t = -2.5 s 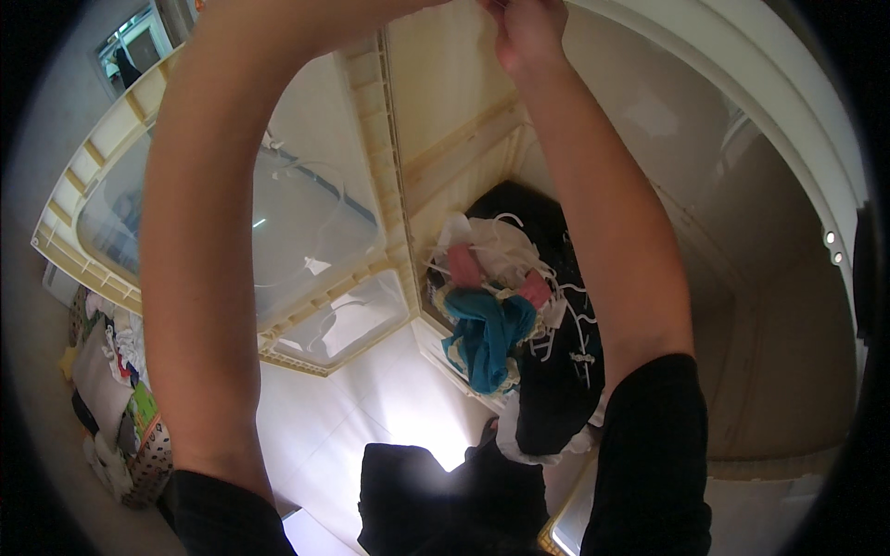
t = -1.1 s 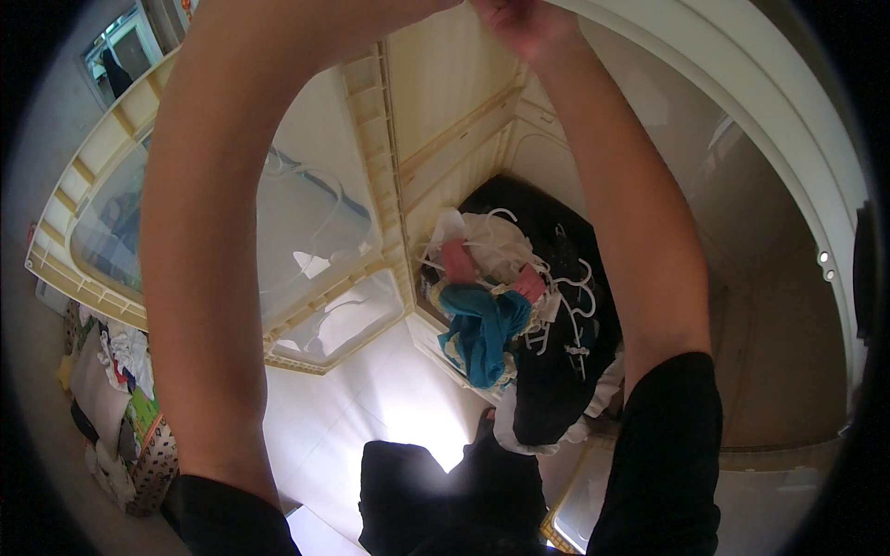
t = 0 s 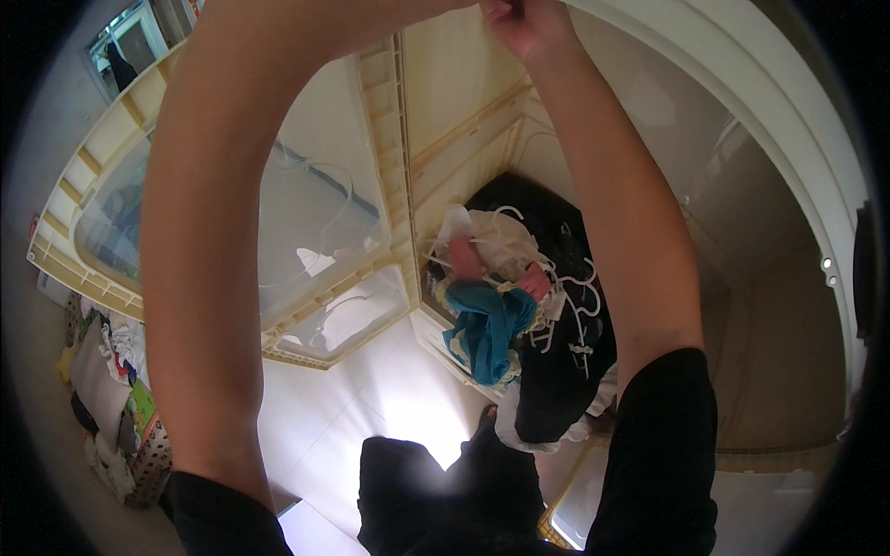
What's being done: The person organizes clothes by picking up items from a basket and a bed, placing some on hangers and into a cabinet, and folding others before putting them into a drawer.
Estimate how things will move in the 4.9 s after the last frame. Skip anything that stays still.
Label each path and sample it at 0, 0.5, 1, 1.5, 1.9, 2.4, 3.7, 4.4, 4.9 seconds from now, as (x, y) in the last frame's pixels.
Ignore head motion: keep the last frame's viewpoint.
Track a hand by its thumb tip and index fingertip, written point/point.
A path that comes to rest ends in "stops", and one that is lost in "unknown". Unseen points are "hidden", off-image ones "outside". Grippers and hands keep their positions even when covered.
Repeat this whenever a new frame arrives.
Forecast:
left hand: outside outside outside outside outside outside (747, 350)/(784, 318) (782, 342)/(821, 305) (822, 297)/(815, 276)
right hand: outside outside outside outside outside outside (736, 528)/(773, 524) unknown

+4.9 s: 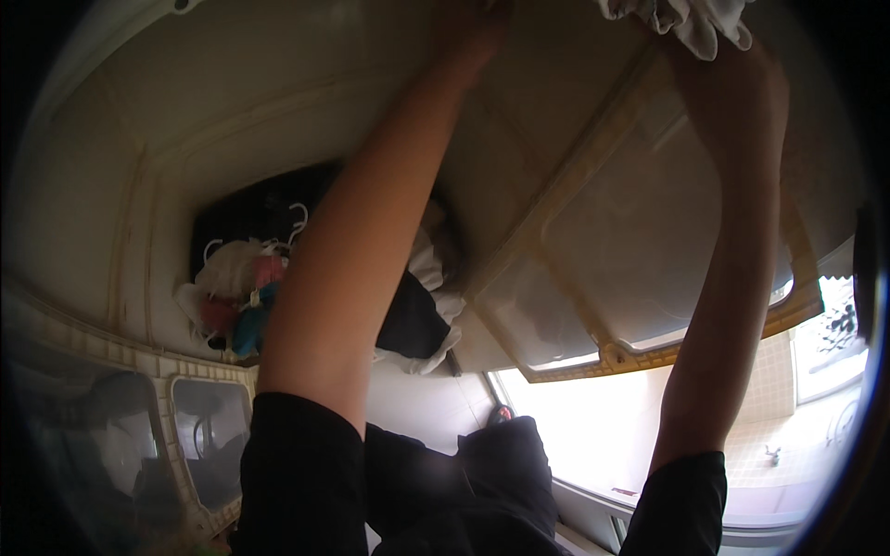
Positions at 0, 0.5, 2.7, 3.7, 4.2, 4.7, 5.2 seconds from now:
left hand: (503, 1)/outside outside outside (137, 254)/(137, 232) (102, 291)/(104, 268) (100, 288)/(102, 263) (100, 292)/(100, 274)
right hand: (678, 51)/(698, 38) (671, 13)/outside (644, 16)/(667, 9) (156, 114)/(144, 83) (79, 131)/(84, 104) (68, 132)/(76, 105) (65, 133)/(75, 105)

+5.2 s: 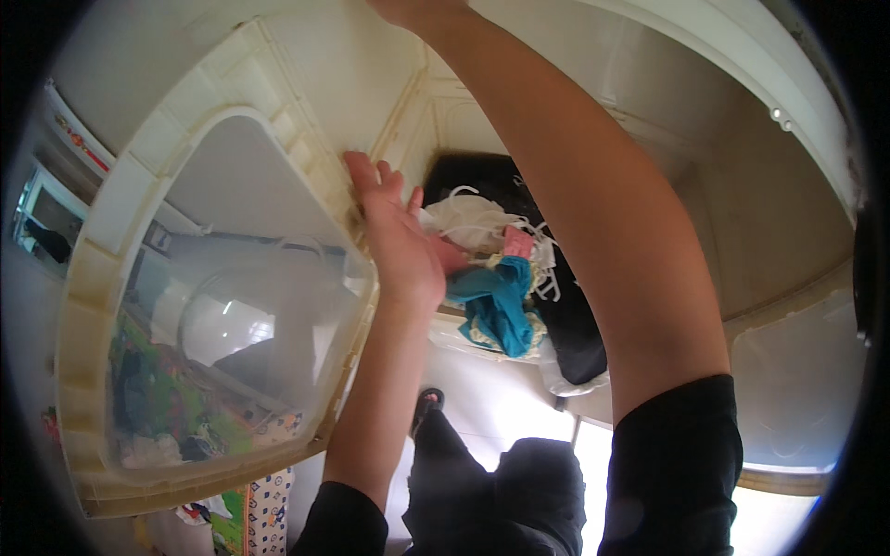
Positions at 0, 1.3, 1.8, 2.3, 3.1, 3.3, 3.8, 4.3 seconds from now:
black dress with pearl straps and white hem on a hanger: (572, 320) (572, 320) (572, 320) (572, 320) (572, 320) (572, 320) (567, 327) (611, 312)
left hand: (384, 173)/(355, 152) (547, 236)/(531, 182) (591, 256)/(593, 215) (590, 269)/(591, 234) (544, 291)/(542, 256) (511, 308)/(511, 276) (513, 360)/(504, 318) (536, 353)/(523, 310)
right hand: outside (756, 97)/(772, 86) (784, 116)/(795, 107) (792, 109)/(801, 98) (771, 129)/(782, 118) (698, 177)/(711, 163) (580, 273)/(582, 268) (665, 286)/(665, 288)

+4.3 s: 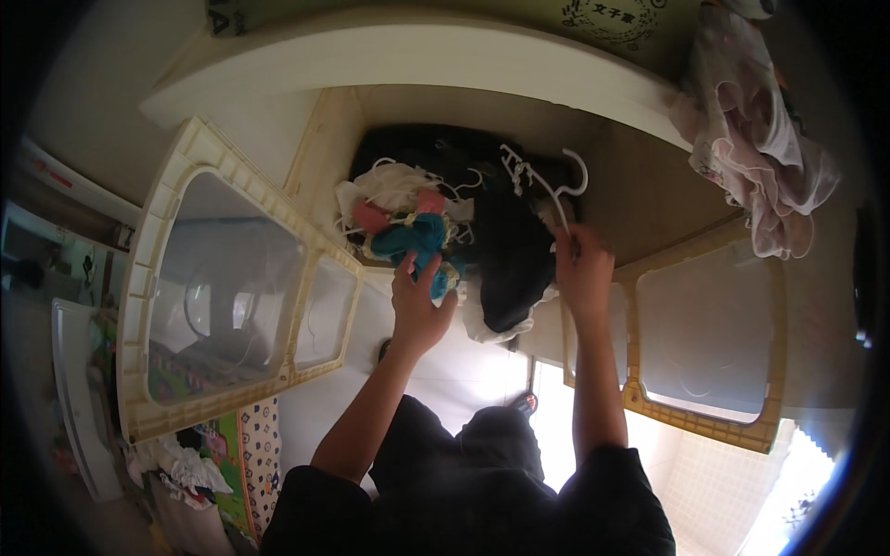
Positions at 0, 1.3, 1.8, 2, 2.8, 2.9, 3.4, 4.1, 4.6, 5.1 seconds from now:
black dress with pearl straps and white hem on a hanger: (515, 257) (372, 351) (338, 353) (352, 348) (359, 331) (359, 331) (396, 331) (426, 302) (443, 286) (450, 284)
teal lace-trimmed garment on a hanger with pink clips: (414, 245) (414, 245) (424, 237) (423, 232) (437, 253) (446, 257) (566, 292) (536, 301) (573, 248) (583, 191)
left hand: (453, 295)/(439, 259) (350, 387)/(365, 372) (335, 386)/(347, 376) (334, 384)/(347, 375) (353, 368)/(368, 355) (356, 367)/(369, 353) (377, 356)/(393, 343) (450, 340)/(465, 305) (469, 324)/(485, 296) (468, 325)/(485, 302)
right hand: (561, 233)/(562, 235) (443, 264)/(441, 251) (379, 204)/(382, 201) (382, 194)/(375, 197) (552, 248)/(535, 250) (581, 258)/(564, 256) (727, 395)/(702, 390) (630, 294)/(606, 264) (687, 171)/(667, 158) (689, 114)/(672, 95)

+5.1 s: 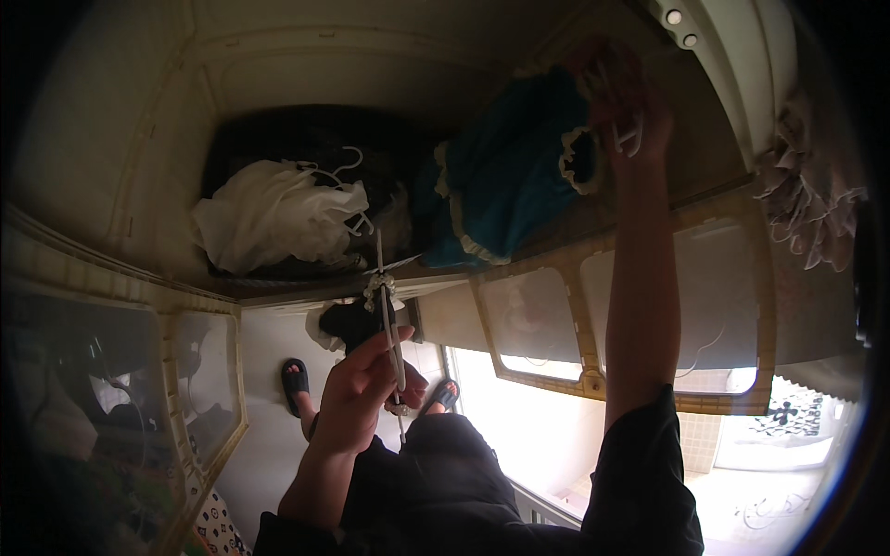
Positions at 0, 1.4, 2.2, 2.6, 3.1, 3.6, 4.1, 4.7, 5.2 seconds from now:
black dress with pearl straps and white hem on a hanger: (359, 322) (328, 343) (342, 342) (304, 376) (252, 289) (227, 227) (216, 198) (229, 182) (197, 212)
left hand: (395, 368)/(405, 329) (358, 388)/(374, 351) (389, 385)/(393, 330) (254, 212)/(272, 164) (192, 92)/(211, 72) (280, 238)/(211, 198) (261, 237)/(207, 213) (260, 269)/(248, 263) (278, 322)/(224, 296)
right hand: (639, 76)/(620, 55) (449, 187)/(451, 170) (417, 270)/(410, 257) (317, 398)/(303, 295) (207, 169)/(206, 143) (116, 58)/(129, 55) (100, 43)/(114, 44) (279, 126)/(288, 101) (262, 323)/(241, 292)

